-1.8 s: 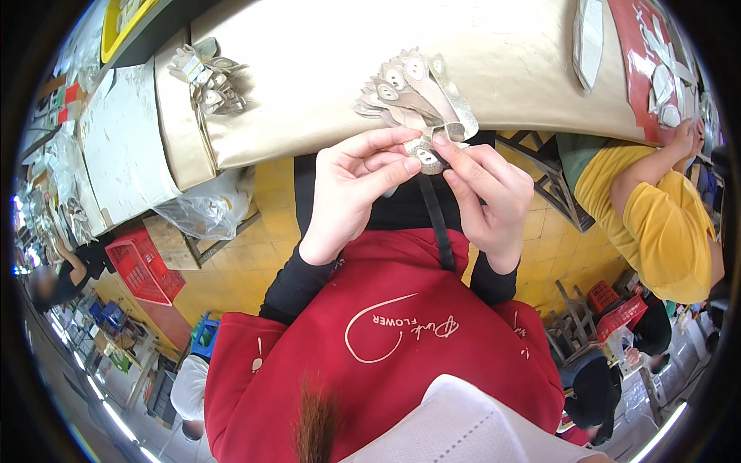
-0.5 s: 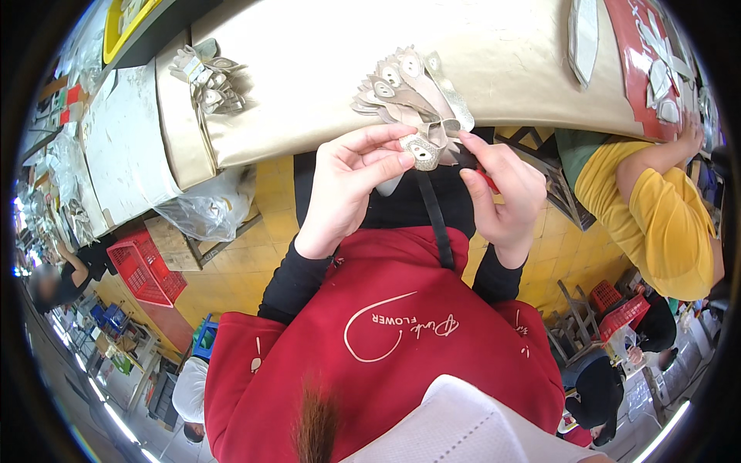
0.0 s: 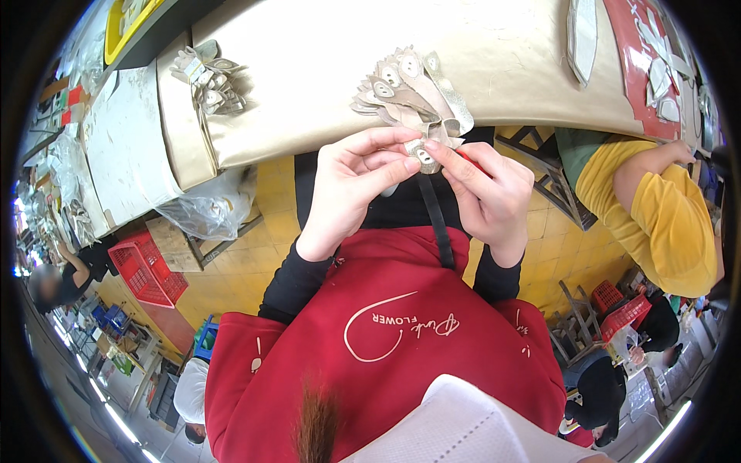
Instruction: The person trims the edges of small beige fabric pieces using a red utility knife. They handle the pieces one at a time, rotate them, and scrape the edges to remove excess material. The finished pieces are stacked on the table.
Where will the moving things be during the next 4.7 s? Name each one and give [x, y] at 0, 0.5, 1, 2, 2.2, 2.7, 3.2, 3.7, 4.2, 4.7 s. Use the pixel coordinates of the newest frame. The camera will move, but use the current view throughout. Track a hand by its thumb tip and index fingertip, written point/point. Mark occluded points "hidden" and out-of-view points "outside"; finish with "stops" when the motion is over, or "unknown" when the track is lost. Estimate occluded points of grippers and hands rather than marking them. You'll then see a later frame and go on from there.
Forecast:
beige fabric strap with pointed tip: [426, 154] [421, 149] [421, 150] [424, 151] [424, 150] [421, 151] [418, 150] [419, 150] [431, 168] [426, 172]
red-handled thread snips: [465, 156] [471, 167] [449, 160] [464, 176] [482, 182] [606, 373] [617, 392] [570, 411] [470, 205] [457, 197]
left hand: [408, 164]/[410, 130] [403, 159]/[405, 125] [401, 157]/[406, 126] [402, 154]/[407, 128] [400, 153]/[407, 128] [395, 152]/[401, 125] [394, 154]/[401, 127] [393, 155]/[397, 127] [409, 171]/[408, 152] [413, 183]/[404, 150]
right hand: [445, 170]/[427, 145] [457, 163]/[453, 136] [448, 166]/[442, 138] [447, 173]/[448, 144] [452, 182]/[469, 146] outside outside/[584, 439] outside [446, 194]/[454, 159] [439, 189]/[445, 157]

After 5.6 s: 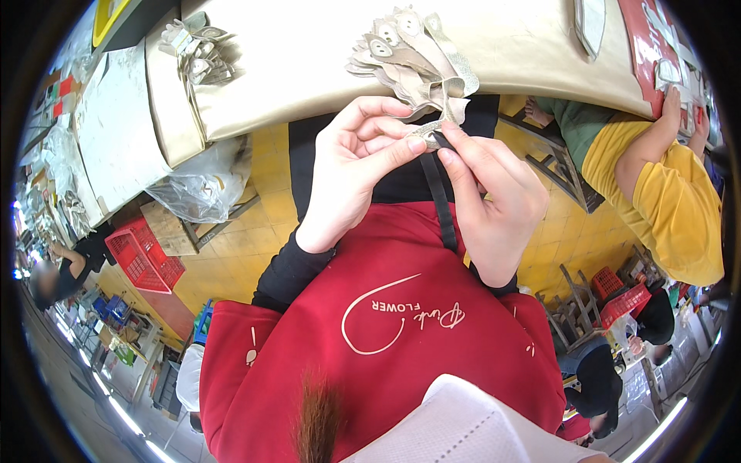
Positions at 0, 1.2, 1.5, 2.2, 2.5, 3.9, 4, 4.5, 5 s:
red-handled thread snips: [449, 147] [432, 138] [428, 139] [435, 139] hidden [455, 150] [462, 157] [500, 172] [456, 156]
left hand: [415, 144]/[405, 108] [413, 142]/[390, 116] [408, 144]/[377, 115] [409, 137]/[379, 117] [413, 141]/[382, 130] [404, 146]/[373, 134] [405, 146]/[374, 134] [416, 153]/[390, 140] [415, 154]/[384, 144]
right hand: [443, 155]/[446, 126] [442, 151]/[438, 124] [439, 154]/[434, 127] [442, 148]/[435, 127] [442, 148]/[435, 125] [442, 147]/[440, 122] [442, 146]/[440, 120] [447, 148]/[460, 125] [448, 139]/[448, 130]

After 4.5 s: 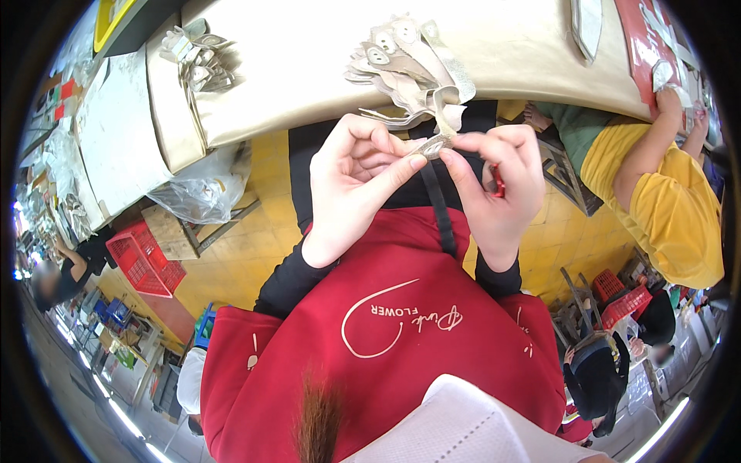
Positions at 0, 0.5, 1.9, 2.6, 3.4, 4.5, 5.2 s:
red-handled thread snips: [496, 178] [453, 162] [471, 159] [467, 155] [461, 168] [470, 181] [481, 178]
left hand: [413, 160]/[387, 147] [412, 161]/[381, 152] [406, 159]/[376, 139] [409, 161]/[377, 141] [404, 187]/[412, 189] [412, 157]/[413, 142] [424, 164]/[420, 152]
right hand: [444, 154]/[456, 132] [445, 145]/[444, 137] [445, 163]/[428, 141] [444, 163]/[427, 138] [430, 161]/[420, 169] [441, 171]/[446, 136] [441, 164]/[450, 155]

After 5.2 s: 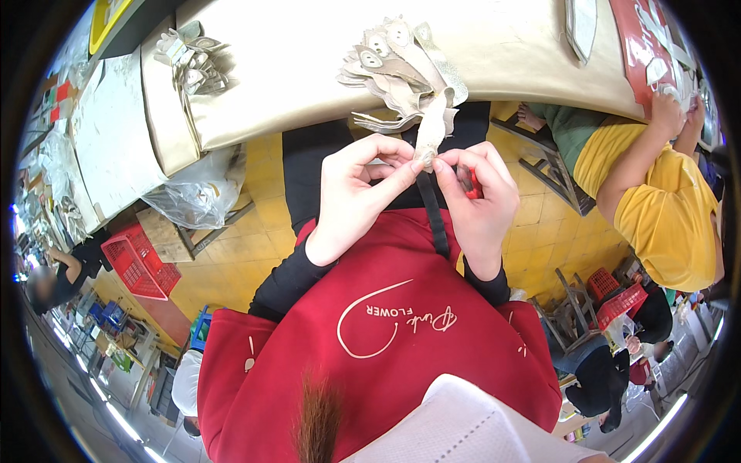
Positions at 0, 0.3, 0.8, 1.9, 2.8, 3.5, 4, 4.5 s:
red-handled thread snips: [474, 181] [466, 185] [470, 175] [467, 166] [475, 174] [465, 176] [470, 177] [482, 175]
left hand: [416, 167]/[413, 155] [418, 168]/[414, 156] [410, 157]/[409, 146] [429, 155]/[426, 146] [423, 164]/[416, 157] [420, 168]/[415, 158] [420, 161]/[412, 154] [420, 161]/[415, 154]
right hand: [433, 167]/[442, 158] [436, 160]/[444, 164] [447, 168]/[462, 123] [453, 158]/[456, 133] [455, 173]/[454, 149] [447, 169]/[447, 148] [453, 171]/[452, 151] [456, 171]/[458, 150]

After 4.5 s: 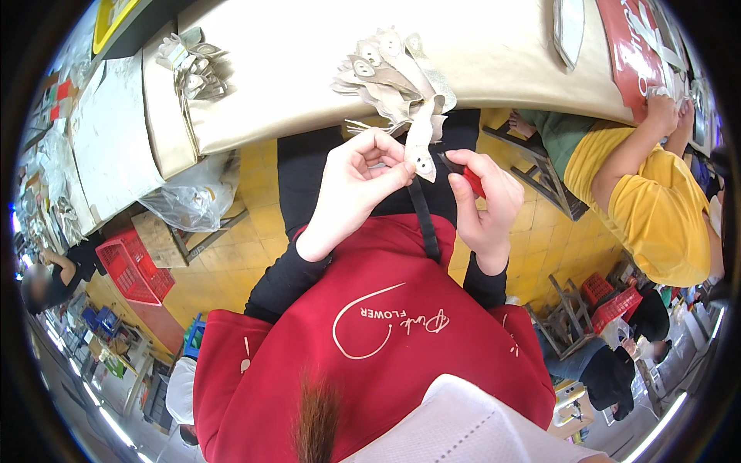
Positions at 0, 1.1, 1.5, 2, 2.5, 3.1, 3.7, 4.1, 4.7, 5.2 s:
beige fabric strap with pointed tip: [419, 144] [398, 130] [407, 116] [468, 62] [469, 70] stops
red-handled thread snips: [470, 178] [450, 143] [462, 135] [522, 97] [490, 106] [491, 110] [496, 109] [489, 108] stops
left hand: [410, 166]/[405, 159] [391, 145]/[397, 125] [396, 120]/[401, 100] [462, 59]/[462, 51] [456, 72]/[462, 64] stops
right hand: [445, 175]/[446, 155] [415, 136]/[412, 129] [425, 121]/[420, 110] [509, 90]/[521, 73] [476, 102]/[481, 84] stops

